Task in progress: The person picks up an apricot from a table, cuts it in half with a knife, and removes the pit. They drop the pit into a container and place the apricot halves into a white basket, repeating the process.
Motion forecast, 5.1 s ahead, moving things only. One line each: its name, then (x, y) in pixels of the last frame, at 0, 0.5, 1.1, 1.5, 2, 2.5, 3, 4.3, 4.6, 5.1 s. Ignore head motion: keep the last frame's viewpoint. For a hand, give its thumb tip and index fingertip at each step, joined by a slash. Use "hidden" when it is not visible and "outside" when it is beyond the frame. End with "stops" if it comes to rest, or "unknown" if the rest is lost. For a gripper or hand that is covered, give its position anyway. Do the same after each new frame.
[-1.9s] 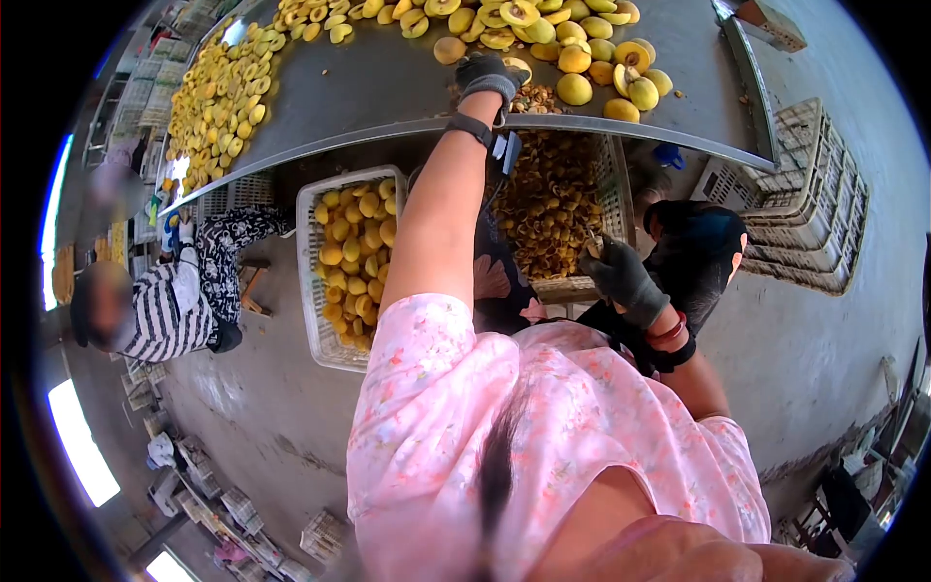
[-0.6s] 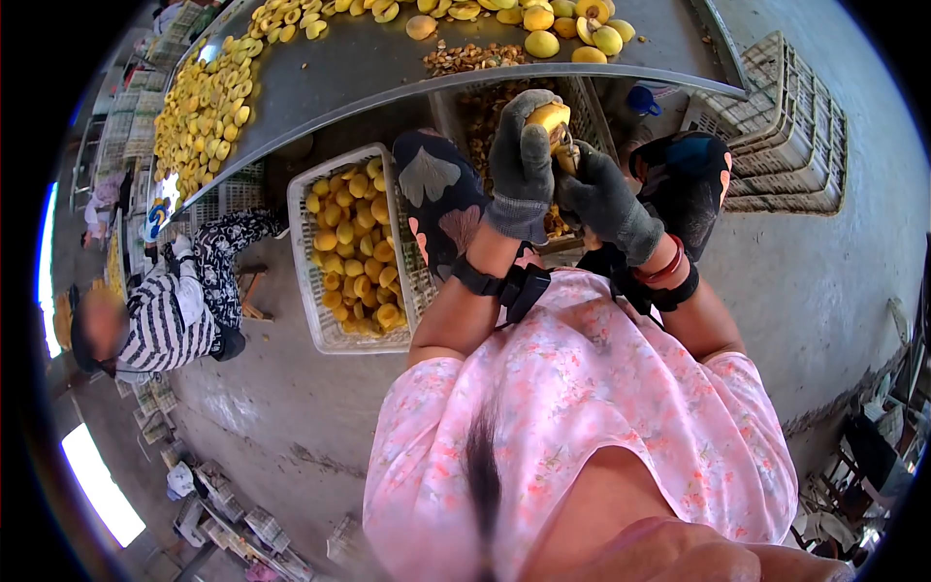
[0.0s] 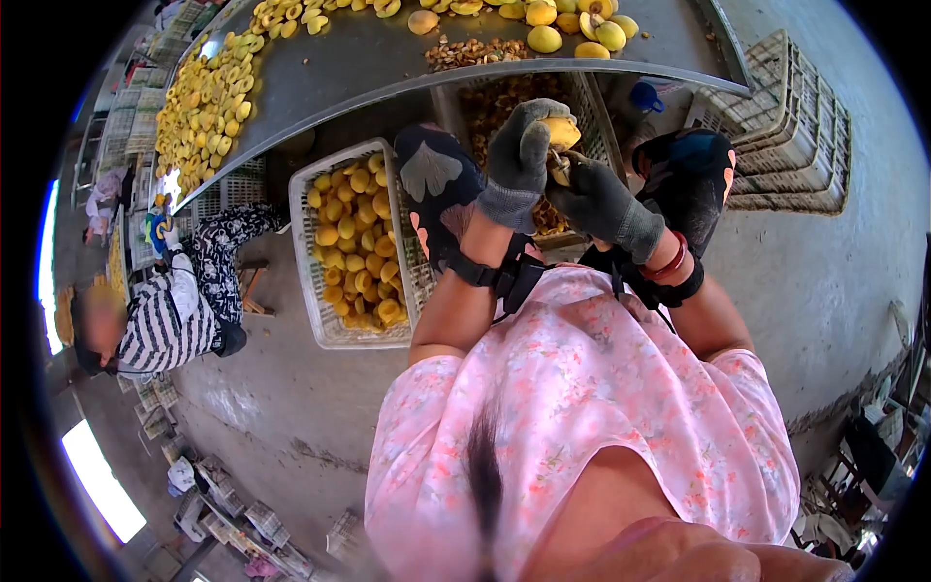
small pitting knife: (559, 164) (554, 175) (557, 176) (552, 160) (428, 187) (512, 137) (562, 142) (573, 109) (580, 119) (586, 121)
yellow apricot half: (559, 132) (557, 142) (490, 139) (392, 168) (405, 185) (345, 239) hidden hidden hidden hidden
yellow apricot half: (544, 39) (544, 39) (544, 39) (544, 39) (544, 39) (544, 39) (544, 39) (536, 78) (559, 94) (544, 92)
left hand: (541, 128)/(560, 115) (534, 110)/(568, 125) (466, 95)/(496, 116) (347, 162)/(386, 144) (403, 190)/(401, 165) (351, 238)/(337, 231) (371, 256)/(359, 258) (505, 52)/(535, 47) (553, 96)/(553, 65) (553, 99)/(529, 67)
right hand: (546, 187)/(547, 187) (545, 204)/(543, 206) (561, 195)/(562, 176) (546, 174)/(552, 161) (423, 207)/(418, 175) (499, 154)/(501, 144) (549, 155)/(558, 142) (562, 131)/(567, 123) (566, 136)/(568, 120) (569, 144)/(572, 124)

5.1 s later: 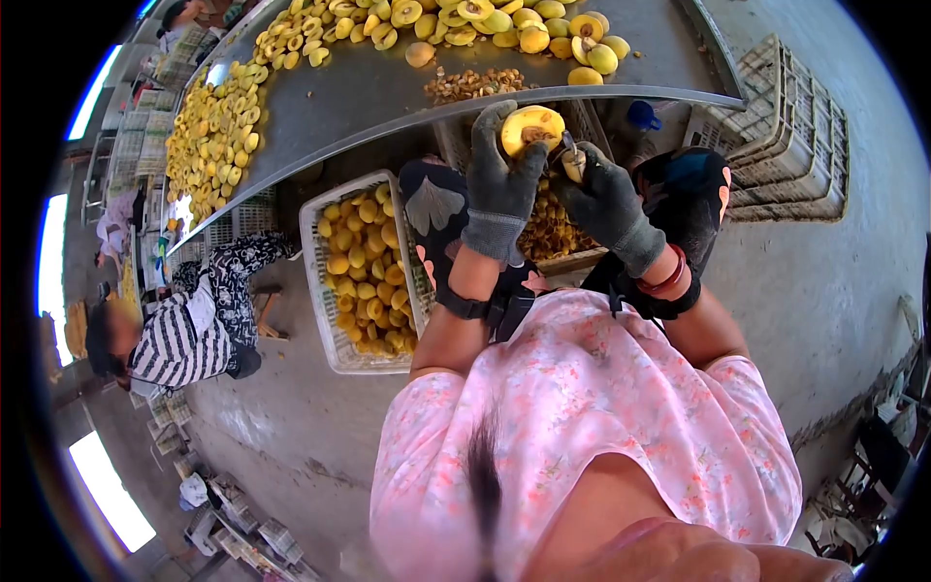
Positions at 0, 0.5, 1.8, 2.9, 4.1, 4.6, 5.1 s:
small pitting knife: (573, 157) (562, 165) (554, 171) (527, 217) (568, 165) (562, 131) (561, 173)
yellow apricot half: (532, 131) (544, 137) (527, 149) (478, 169) hidden hidden hidden
yellow apricot half: hidden hidden hidden hidden (458, 11) (531, 115) (543, 151)
left hand: (539, 140)/(515, 109) (548, 145)/(530, 113) (529, 165)/(511, 131) (440, 167)/(470, 140) (489, 13)/(453, 8) (534, 108)/(523, 88) (526, 151)/(536, 126)
right hand: (558, 181)/(561, 162) (545, 185)/(549, 167) (537, 190)/(536, 166) (523, 243)/(521, 241) (563, 181)/(569, 167) (552, 147)/(560, 131) (549, 194)/(551, 178)

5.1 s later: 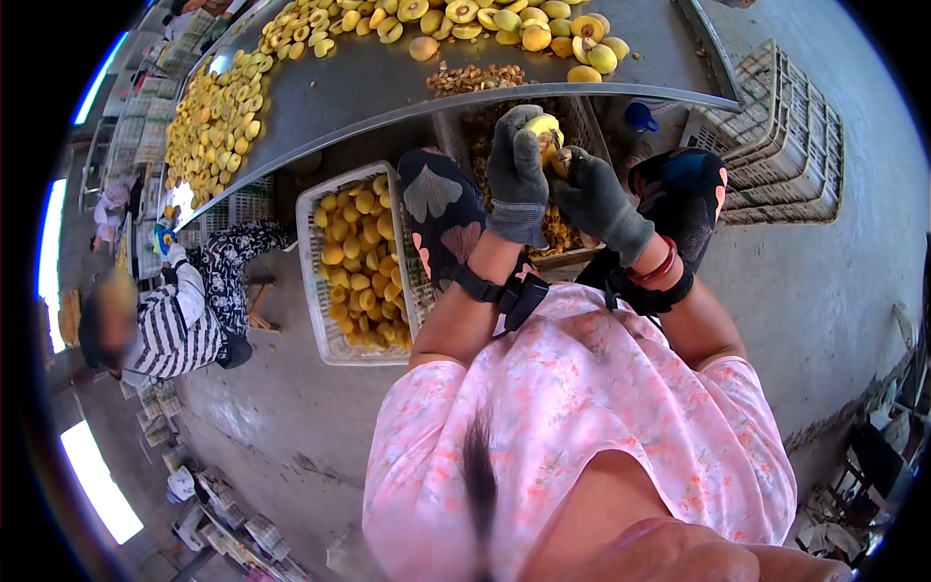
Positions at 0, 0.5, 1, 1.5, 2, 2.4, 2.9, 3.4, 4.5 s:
small pitting knife: (559, 160) (553, 165) (552, 172) (551, 177) (550, 185) (547, 196) (560, 199) (583, 181) (580, 155)
yellow apricot half: (543, 135) (541, 141) (540, 146) (538, 150) (549, 157) (495, 147) hidden hidden hidden
yellow apricot half: (583, 74) (583, 74) (583, 74) (583, 74) (583, 74) (583, 74) (583, 74) (583, 74) (556, 137)
left hand: (526, 134)/(536, 113) (537, 146)/(533, 118) (535, 145)/(533, 124) (539, 152)/(536, 129) (540, 153)/(550, 136) (456, 131)/(492, 123) (357, 274)/(345, 286) (567, 65)/(541, 57) (528, 115)/(558, 108)
right hand: (547, 180)/(549, 165) (547, 186)/(544, 168) (546, 192)/(542, 185) (541, 199)/(542, 198) (544, 211)/(544, 216) (544, 220)/(542, 222) (558, 222)/(562, 217) (582, 202)/(581, 191) (572, 172)/(574, 162)

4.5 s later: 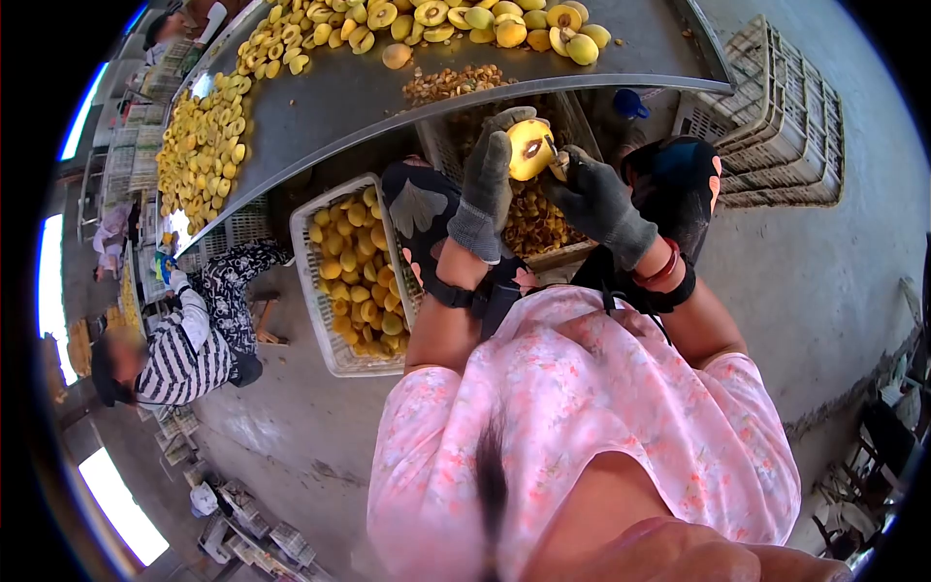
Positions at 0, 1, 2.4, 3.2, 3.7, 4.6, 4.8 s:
small pitting knife: (559, 163) (547, 187) (525, 216) (533, 201) (628, 65) (537, 38) (545, 21)
yellow apricot half: (529, 148) (536, 160) (483, 169) hidden hidden hidden hidden
yellow apricot half: (509, 32) (509, 32) (509, 32) (509, 32) (509, 32) (506, 51) (481, 63)
greenish-yellow apricot half: (582, 48) (582, 48) (582, 48) (582, 48) (582, 48) (553, 66) (554, 69)
left hand: (495, 131)/(529, 116) (530, 163)/(543, 139) (421, 148)/(483, 147) (326, 314)/(326, 324) (517, 55)/(498, 32) (500, 34)/(497, 34) (438, 43)/(481, 40)
right hand: (551, 182)/(553, 171) (542, 216)/(539, 217) (522, 241)/(526, 242) (528, 217)/(533, 208) (613, 80)/(617, 74) (541, 48)/(536, 33) (539, 36)/(540, 17)

